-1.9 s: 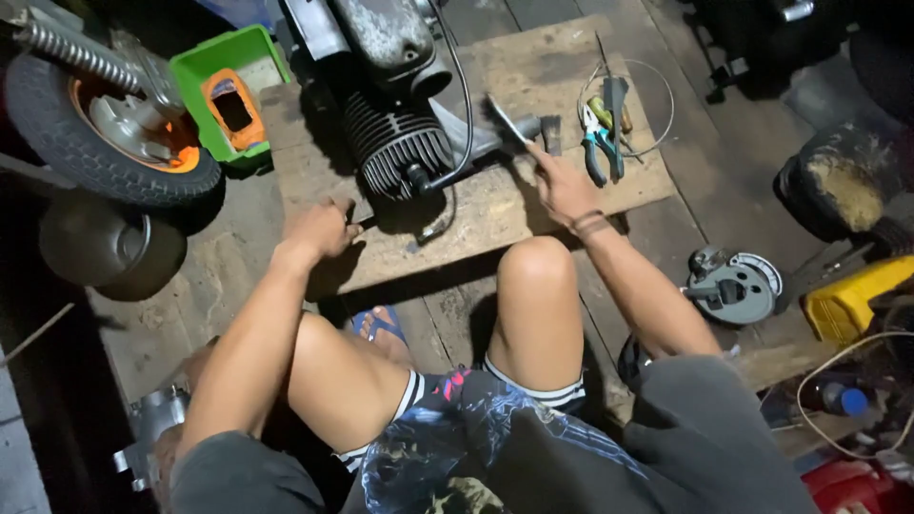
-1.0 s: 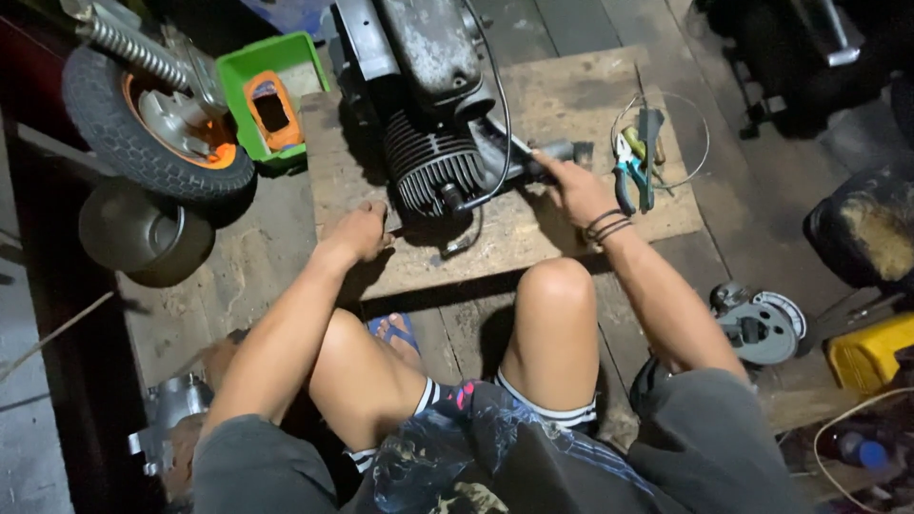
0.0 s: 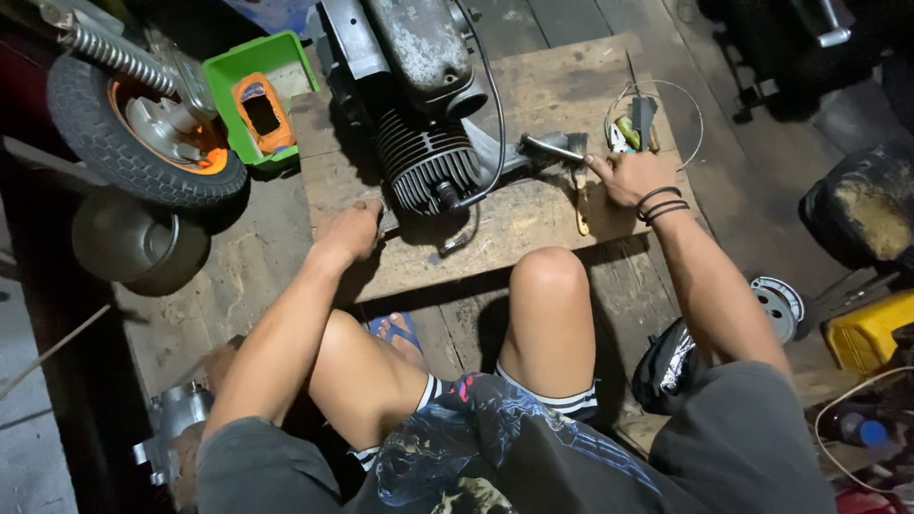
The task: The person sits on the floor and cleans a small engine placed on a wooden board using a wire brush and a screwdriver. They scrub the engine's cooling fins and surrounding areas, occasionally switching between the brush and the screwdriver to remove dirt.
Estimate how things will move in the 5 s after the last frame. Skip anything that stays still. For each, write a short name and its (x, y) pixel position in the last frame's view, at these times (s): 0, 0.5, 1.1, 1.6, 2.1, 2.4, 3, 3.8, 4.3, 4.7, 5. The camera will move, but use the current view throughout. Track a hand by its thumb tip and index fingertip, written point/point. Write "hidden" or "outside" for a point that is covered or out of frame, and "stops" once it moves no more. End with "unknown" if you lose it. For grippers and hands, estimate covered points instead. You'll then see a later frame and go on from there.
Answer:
wire brush: (570, 154) (579, 156) (571, 145) (538, 145) (548, 145) (534, 146) (548, 164) (513, 142) (505, 136) (514, 145) (538, 160)
left hand: (379, 237)/(376, 215) (376, 233)/(374, 216) (375, 229)/(378, 212) (373, 232)/(377, 207) (376, 222)/(372, 217) (377, 218)/(372, 219) (377, 212)/(376, 217) (379, 213)/(379, 214) (376, 219)/(376, 214) stops
right hand: (589, 160)/(612, 181) (602, 162)/(625, 180) (584, 147)/(614, 164) (552, 151)/(578, 163) (568, 154)/(595, 160) (551, 161)/(575, 167) (549, 176)/(575, 183) (525, 158)/(539, 158) (511, 155)/(531, 153) (533, 167)/(538, 166) (561, 179)/(561, 172)

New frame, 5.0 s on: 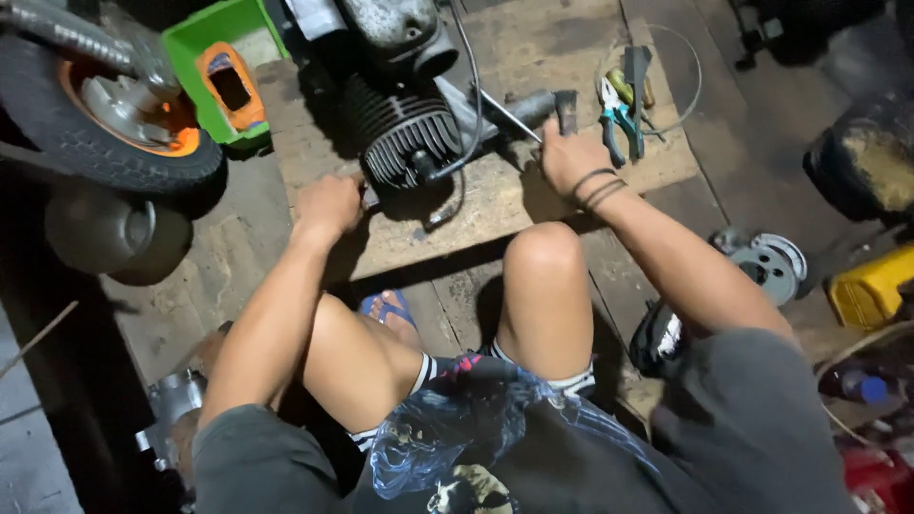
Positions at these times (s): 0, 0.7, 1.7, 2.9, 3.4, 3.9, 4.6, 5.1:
wire brush: (523, 127) (490, 104) (489, 101) (502, 116) (522, 109) (503, 116) (501, 106) (505, 114)
left hand: (351, 199)/(348, 201) (357, 191)/(359, 195) (365, 183)/(363, 192) (366, 184)/(367, 189) stops
right hand: (548, 147)/(548, 139) (505, 128)/(512, 114) (489, 126)/(506, 117) (510, 144)/(529, 139) (531, 139)/(552, 134) (510, 146)/(531, 141) stops

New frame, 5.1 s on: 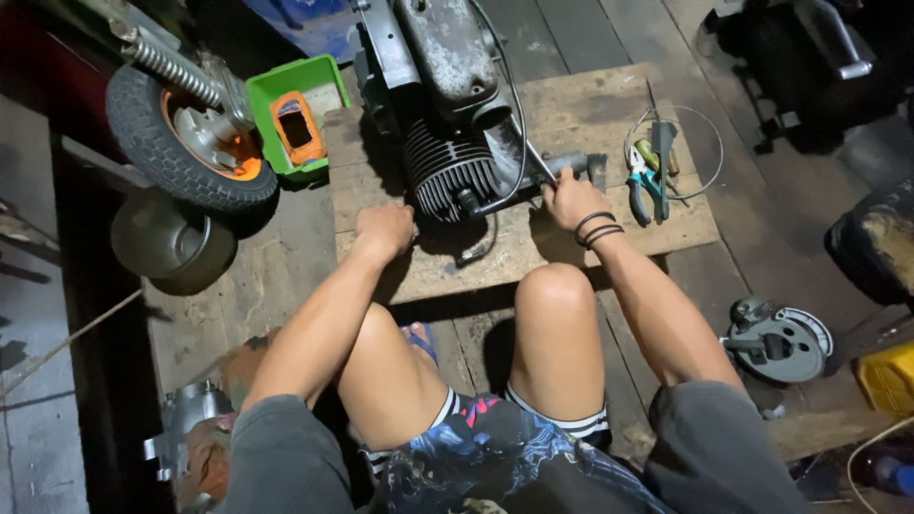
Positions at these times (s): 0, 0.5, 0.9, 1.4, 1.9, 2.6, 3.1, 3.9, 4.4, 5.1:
wire brush: (541, 163) (539, 159) (530, 147) (528, 146) (529, 149) (538, 158) (540, 158) (538, 157) (567, 161) (580, 190)
left hand: (404, 219)/(408, 218) (403, 222)/(405, 215) (403, 225)/(406, 217) (403, 225)/(407, 215) (402, 222)/(404, 218) (404, 218)/(407, 216) (411, 221)/(410, 223) (406, 217)/(405, 229) (402, 217)/(397, 225) (395, 222)/(389, 228)
right hand: (545, 185)/(561, 189) (537, 185)/(554, 188) (529, 167)/(548, 171) (526, 166)/(544, 167) (532, 168)/(545, 165) (541, 185)/(562, 181) (559, 183)/(565, 183) (546, 194)/(563, 186) (570, 193)/(588, 189) (579, 223)/(597, 221)

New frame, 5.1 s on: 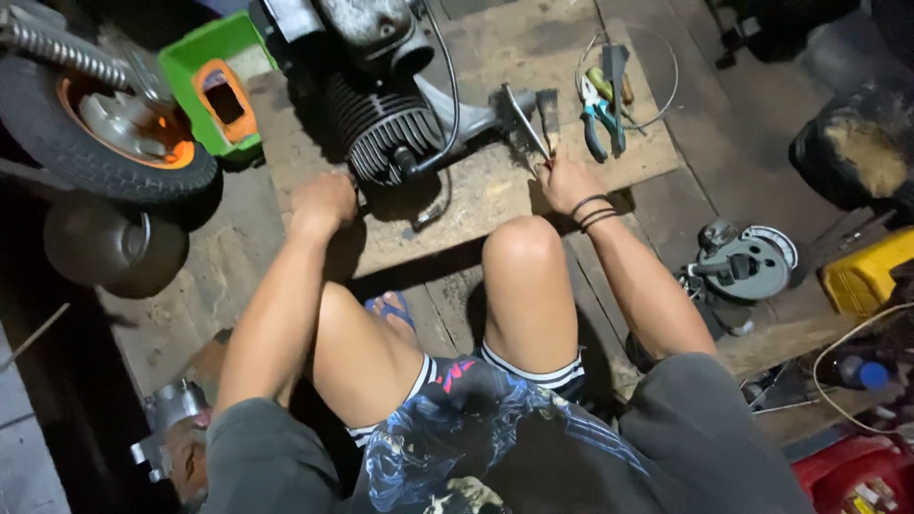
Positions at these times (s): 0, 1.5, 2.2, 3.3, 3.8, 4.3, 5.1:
wire brush: (534, 133) (523, 68) (541, 82) (522, 73) (532, 78) (528, 92) (522, 63)
left hand: (342, 192)/(339, 199) (348, 200)/(352, 184) (349, 207)/(349, 183) (351, 197)/(353, 181) (354, 201)/(355, 184) (353, 211)/(346, 188) (351, 202)/(352, 184)
right hand: (536, 169)/(556, 164) (532, 122)/(530, 77) (556, 138)/(545, 95) (534, 131)/(528, 85) (549, 137)/(542, 91) (537, 146)/(535, 106) (536, 117)/(530, 77)

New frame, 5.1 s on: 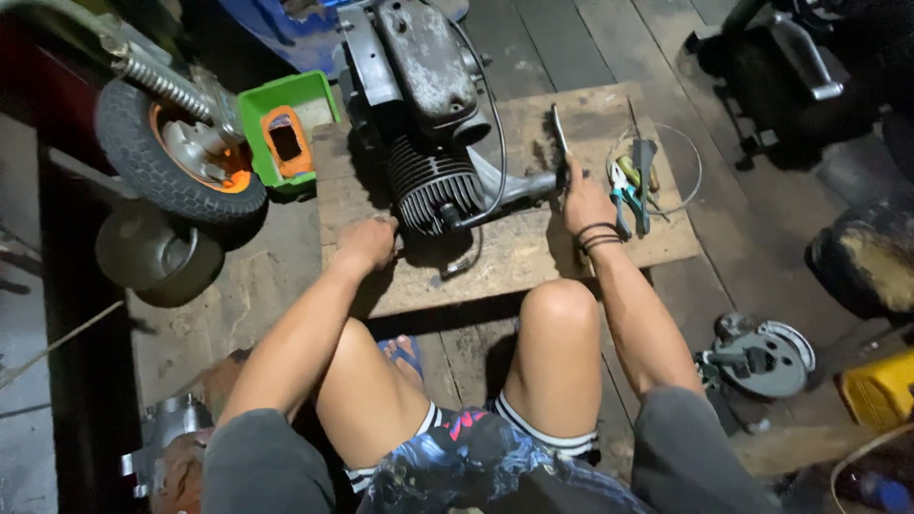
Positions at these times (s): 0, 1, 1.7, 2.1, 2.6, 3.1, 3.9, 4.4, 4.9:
wire brush: (564, 144) (575, 172) (572, 153) (568, 184) (570, 196) (565, 161) (573, 186) (582, 177) (570, 153)
left hand: (389, 245)/(391, 228) (389, 238)/(394, 229) (388, 236)/(395, 229) (389, 238)/(395, 229) (387, 235)/(396, 229) (386, 240)/(391, 231) (392, 230)/(397, 229) stops
right hand: (571, 192)/(569, 157) (587, 224)/(579, 180) (573, 203)/(580, 170) (584, 229)/(574, 196) (587, 246)/(576, 203) (575, 209)/(569, 171) (590, 234)/(582, 192) (584, 229)/(586, 190) (574, 201)/(574, 169)

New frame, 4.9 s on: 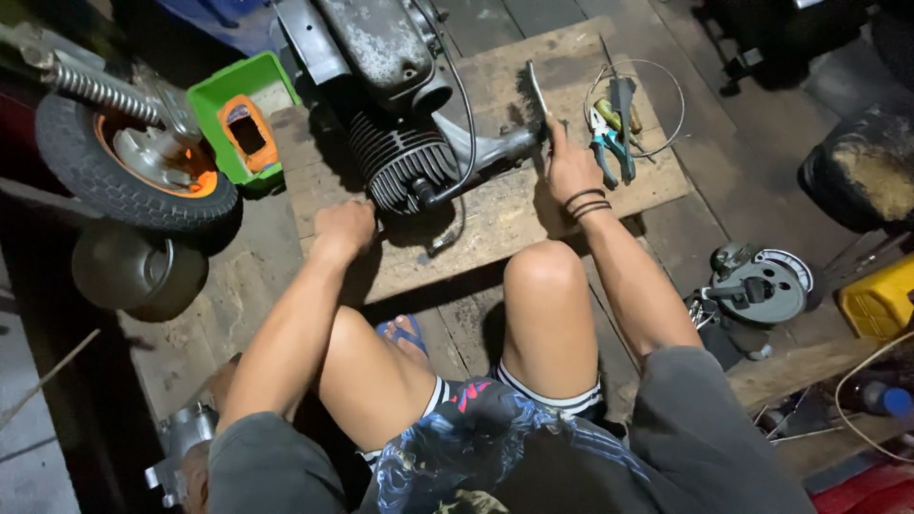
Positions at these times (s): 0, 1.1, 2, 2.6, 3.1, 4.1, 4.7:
wire brush: (543, 103) (553, 100) (531, 159) (660, 107) (550, 109) (558, 110) (549, 122)
right hand: (554, 154)/(550, 120) (554, 151)/(556, 111) (536, 209)/(545, 175) (664, 86)/(703, 17) (562, 12)/(558, 29) (611, 23)/(610, 23) (598, 39)/(592, 39)

